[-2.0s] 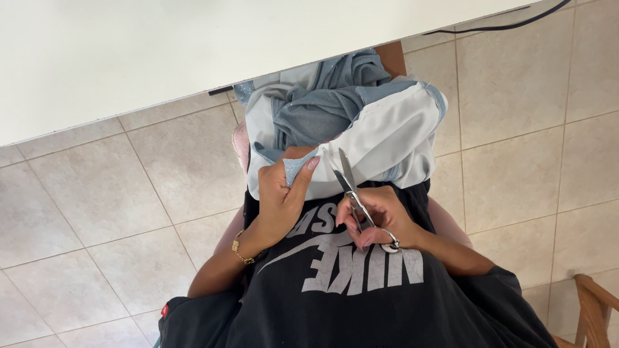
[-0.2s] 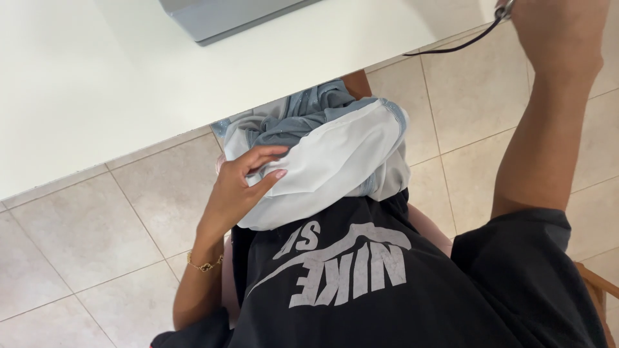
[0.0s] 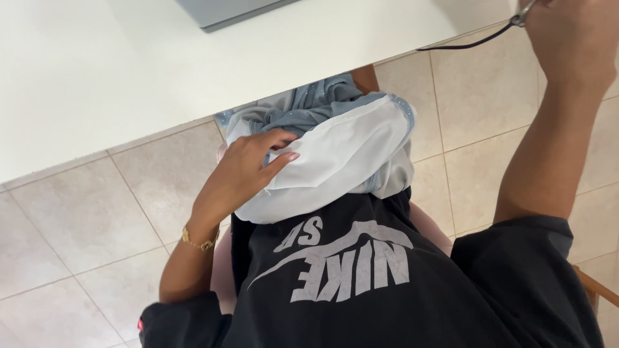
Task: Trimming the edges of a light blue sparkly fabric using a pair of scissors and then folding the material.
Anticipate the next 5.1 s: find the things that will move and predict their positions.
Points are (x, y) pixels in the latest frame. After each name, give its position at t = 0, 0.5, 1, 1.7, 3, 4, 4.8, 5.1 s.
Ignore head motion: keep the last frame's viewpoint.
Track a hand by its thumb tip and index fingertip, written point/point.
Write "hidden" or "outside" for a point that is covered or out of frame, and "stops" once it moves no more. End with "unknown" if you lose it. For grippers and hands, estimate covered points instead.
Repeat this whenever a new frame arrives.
metal scissors: (523, 13) (416, 135) (356, 177) (383, 165) (376, 176) (373, 180) (386, 168) (373, 151)
light blue sparkly fabric with white lining: (319, 150) (321, 143) (323, 135) stops
left hand: (295, 155)/(299, 140) (325, 133)/(324, 125) (316, 137)/(323, 131) (320, 148)/(322, 147) (324, 145)/(336, 129) (325, 147)/(337, 131) (325, 148)/(339, 136) (327, 153)/(341, 142)
right hand: (500, 41)/(501, 19) (415, 172)/(390, 144) (356, 207)/(344, 200) (386, 191)/(365, 181) (384, 205)/(365, 197) (382, 212)/(365, 206) (386, 197)/(371, 192) (356, 150)/(367, 140)

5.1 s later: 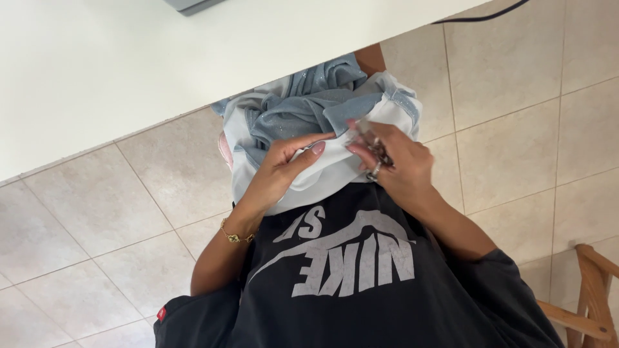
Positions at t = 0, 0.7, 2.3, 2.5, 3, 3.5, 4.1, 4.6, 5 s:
metal scissors: (372, 145) (407, 134) outside outside (381, 123) (390, 113) (365, 147) (386, 140) (380, 140)
left hand: (323, 148)/(339, 136) (322, 146)/(341, 138) (341, 144)/(342, 144) (341, 145)/(342, 147) (342, 145)/(347, 143) (339, 143)/(347, 137) stops
right hand: (354, 145)/(366, 134) (398, 108)/(400, 117) outside outside (342, 152)/(366, 137) (348, 149)/(369, 144) (365, 139)/(367, 138) (354, 150)/(371, 140) (352, 150)/(357, 144)

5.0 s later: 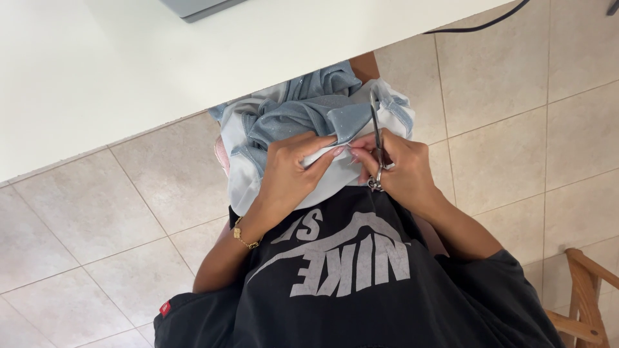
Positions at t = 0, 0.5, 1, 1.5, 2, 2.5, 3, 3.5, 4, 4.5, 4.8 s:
metal scissors: (378, 143) (402, 145) (413, 132) (499, 13) (398, 85) (381, 210) (372, 234) (385, 191) (391, 183) (383, 178) (415, 157)
left hand: (334, 148)/(344, 141) (337, 145)/(347, 138) (323, 144)/(330, 137) (330, 142)/(337, 144) (338, 148)/(344, 144) (285, 136)/(287, 156) (295, 178)/(302, 178) (333, 191)/(335, 183) stops
right hand: (351, 153)/(356, 148) (369, 146)/(367, 145) (395, 118)/(389, 125) outside/(526, 5) (374, 144)/(384, 84) (360, 183)/(371, 188) (356, 203)/(361, 211) (344, 187)/(351, 179) (345, 174)/(372, 180) (335, 183)/(362, 182) (357, 167)/(391, 170)

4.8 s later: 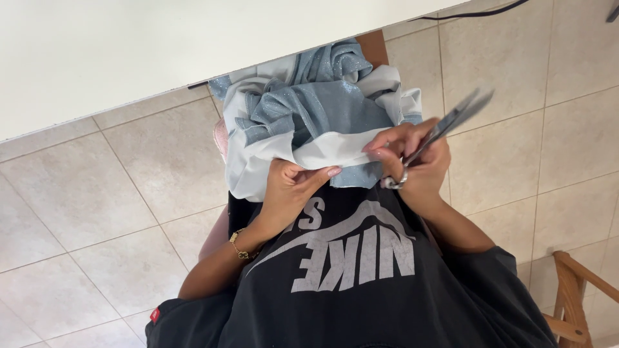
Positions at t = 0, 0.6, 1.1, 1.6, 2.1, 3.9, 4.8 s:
metal scissors: (431, 138) (389, 150) (402, 158) (402, 177) (382, 200) (496, 164) (431, 142)
light blue sparkly fabric with white lining: (322, 118) (322, 118) (324, 120) (327, 115) (333, 117) (366, 130) (337, 129)
left hand: (340, 169)/(341, 164) (340, 165)/(338, 165) (332, 178)/(329, 179) (359, 159)/(364, 157) (346, 156)/(345, 151) unknown
right hand: (370, 148)/(405, 152) (350, 159)/(376, 156) (360, 159)/(380, 161) (357, 183)/(377, 187) (417, 211)/(382, 243) (443, 167)/(444, 163) (401, 145)/(411, 119)

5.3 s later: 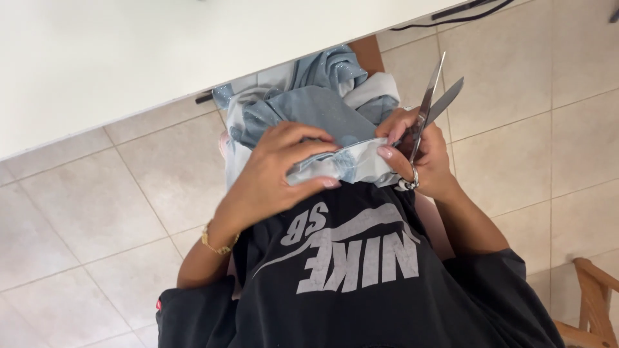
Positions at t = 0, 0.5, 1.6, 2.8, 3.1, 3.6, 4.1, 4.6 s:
metal scissors: (421, 121) (389, 177) (450, 169) (378, 197) (377, 197) (378, 198) (379, 200) (411, 182)
left hand: (337, 177)/(340, 156) (337, 168)/(351, 171) (321, 165)/(341, 167) (325, 159)/(341, 156) stops
right hand: (382, 146)/(393, 137) (343, 171)/(357, 166) (374, 188)/(377, 180) (424, 239)/(366, 224) (419, 238)/(364, 223) (417, 237)/(364, 223) (409, 241)/(365, 221) (380, 208)/(365, 187)

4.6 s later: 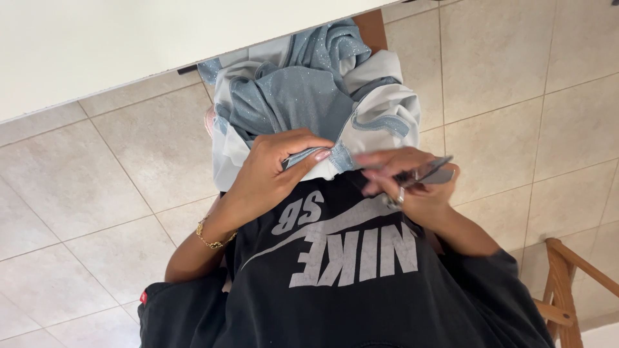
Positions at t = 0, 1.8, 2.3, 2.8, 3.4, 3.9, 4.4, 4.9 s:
metal scissors: (414, 177) hidden (559, 8) (372, 99) (397, 100) (461, 82) (438, 87) (441, 82)
light blue sparkly fabric with white lining: (312, 106) (319, 111) (320, 112) (314, 121) (317, 122) (327, 121) (321, 118) (322, 116)
left hand: (322, 149)/(340, 149) (330, 153)/(338, 158) (340, 164)/(341, 157) (279, 176)/(293, 177) (348, 158)/(347, 160) (272, 153)/(271, 166) (372, 138)/(381, 135) (323, 153)/(330, 156)

